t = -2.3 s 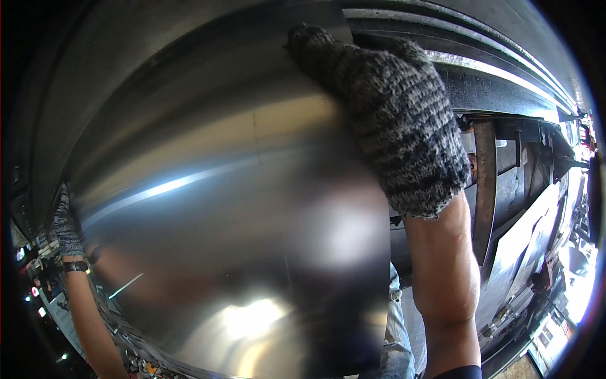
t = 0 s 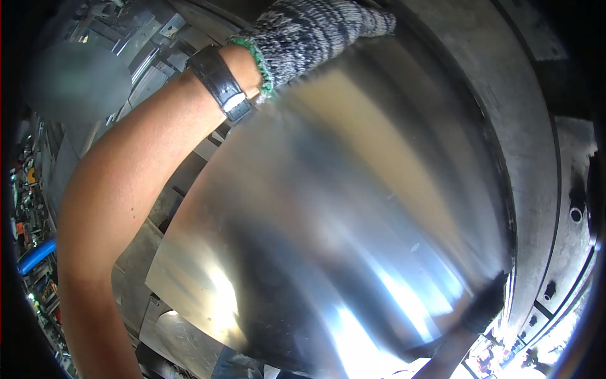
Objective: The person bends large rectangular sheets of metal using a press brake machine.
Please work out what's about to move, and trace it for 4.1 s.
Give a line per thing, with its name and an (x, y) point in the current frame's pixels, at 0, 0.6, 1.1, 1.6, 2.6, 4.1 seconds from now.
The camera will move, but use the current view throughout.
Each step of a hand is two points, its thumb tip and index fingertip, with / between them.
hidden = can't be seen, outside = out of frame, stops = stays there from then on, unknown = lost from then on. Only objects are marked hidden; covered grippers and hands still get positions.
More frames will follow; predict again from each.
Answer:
large rectangular shiny metal sheet: (331, 218) (417, 303) hidden hidden hidden outside
left hand: (385, 27)/(387, 31) (255, 149)/(287, 100) unknown
right hand: (493, 284)/(501, 273) (499, 293)/(485, 294) unknown

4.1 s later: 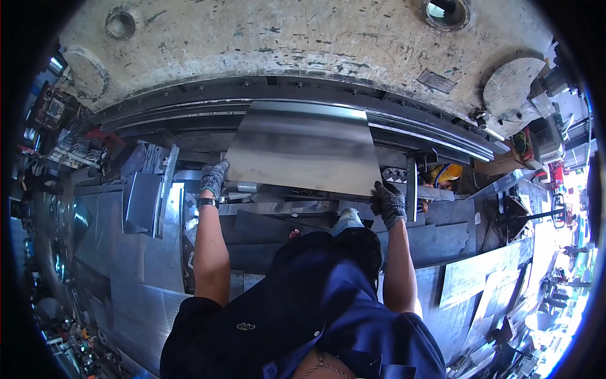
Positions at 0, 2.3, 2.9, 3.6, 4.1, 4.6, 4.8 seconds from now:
large rectangular shiny metal sheet: (305, 147) (320, 138) (302, 138) (299, 149) (298, 150) (285, 150) (284, 146)
left hand: (227, 160)/(226, 167) (319, 178)/(321, 185) (265, 159)/(267, 163) (268, 197)/(269, 200) (232, 157)/(233, 154) (253, 109)/(254, 108) (251, 108)/(254, 108)
right hand: (378, 182)/(376, 185) (372, 178)/(371, 172) (352, 187)/(353, 193) (360, 177)/(357, 186) (363, 182)/(357, 187) (369, 191)/(368, 200) (361, 186)/(361, 195)

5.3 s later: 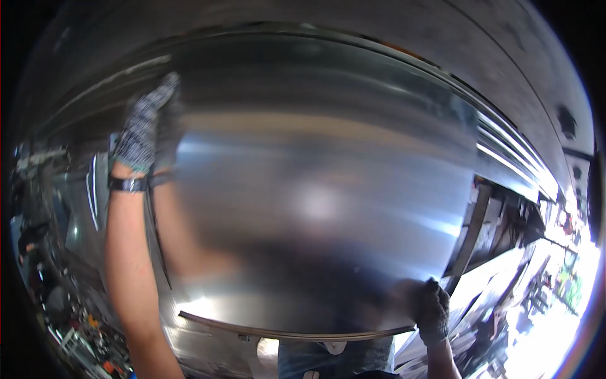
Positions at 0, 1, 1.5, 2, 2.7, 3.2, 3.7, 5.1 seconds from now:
large rectangular shiny metal sheet: (317, 185) (317, 189) (275, 199) (261, 198) (255, 203) (252, 199) (241, 201) (291, 191)
left hand: (161, 91)/(172, 80) (164, 100)/(174, 86) (163, 92)/(169, 89) (163, 91)/(169, 91) (155, 100)/(166, 99) (157, 100)/(170, 97) (160, 99)/(165, 93) (109, 104)/(127, 81)
right hand: (436, 281)/(420, 289) (429, 286)/(417, 283) (427, 286)/(415, 286) (402, 302)/(413, 291) (408, 294)/(415, 291) (419, 289)/(426, 289) (425, 296)/(417, 289) unknown

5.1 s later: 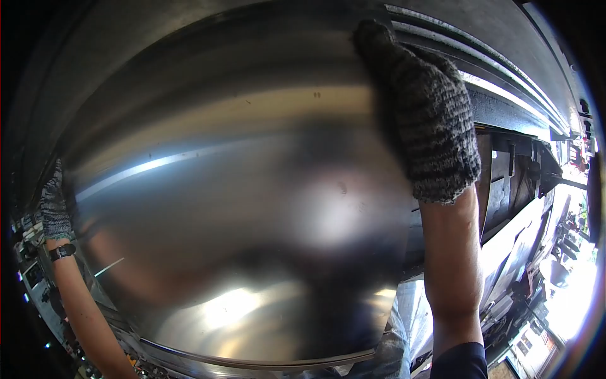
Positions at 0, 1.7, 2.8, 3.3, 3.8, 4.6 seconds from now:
large rectangular shiny metal sheet: (241, 204) (166, 243) (172, 238) (170, 238) (227, 209) (252, 213)
left hand: (55, 179)/(60, 157) (58, 174)/(69, 170) (54, 178)/(65, 177) (53, 173)/(63, 174) (57, 174)/(64, 154) (53, 187)/(60, 168)

